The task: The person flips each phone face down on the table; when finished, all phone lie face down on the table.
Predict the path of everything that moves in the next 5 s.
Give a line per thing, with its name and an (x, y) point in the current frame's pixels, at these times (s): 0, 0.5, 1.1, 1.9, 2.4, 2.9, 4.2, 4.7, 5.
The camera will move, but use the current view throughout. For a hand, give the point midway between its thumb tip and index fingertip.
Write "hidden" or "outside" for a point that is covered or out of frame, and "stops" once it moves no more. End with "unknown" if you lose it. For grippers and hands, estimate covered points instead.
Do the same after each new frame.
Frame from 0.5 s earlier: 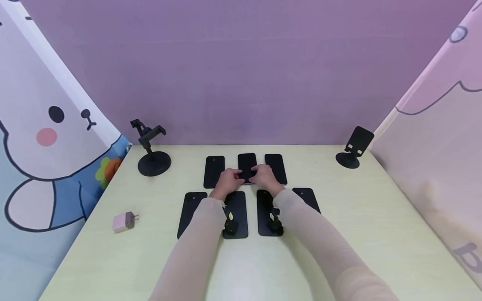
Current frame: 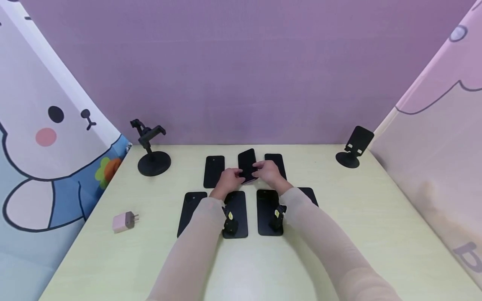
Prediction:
left hand: (242, 174) (248, 170) (249, 166) (246, 163) (242, 170) (241, 173) (267, 172) (271, 175) (271, 176)
right hand: (251, 170) (252, 164) (252, 164) (248, 169) (247, 175) (247, 176) (277, 172) (278, 175) (277, 176)

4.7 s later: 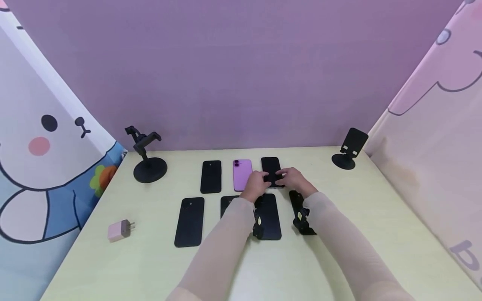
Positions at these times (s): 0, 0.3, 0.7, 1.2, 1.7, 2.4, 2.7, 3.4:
left hand: (268, 178) (268, 180) (268, 179) (271, 176) (275, 171) (274, 167) (274, 167) (271, 173)
right hand: (275, 178) (274, 179) (276, 179) (277, 172) (278, 167) (276, 169) (275, 171) (276, 177)

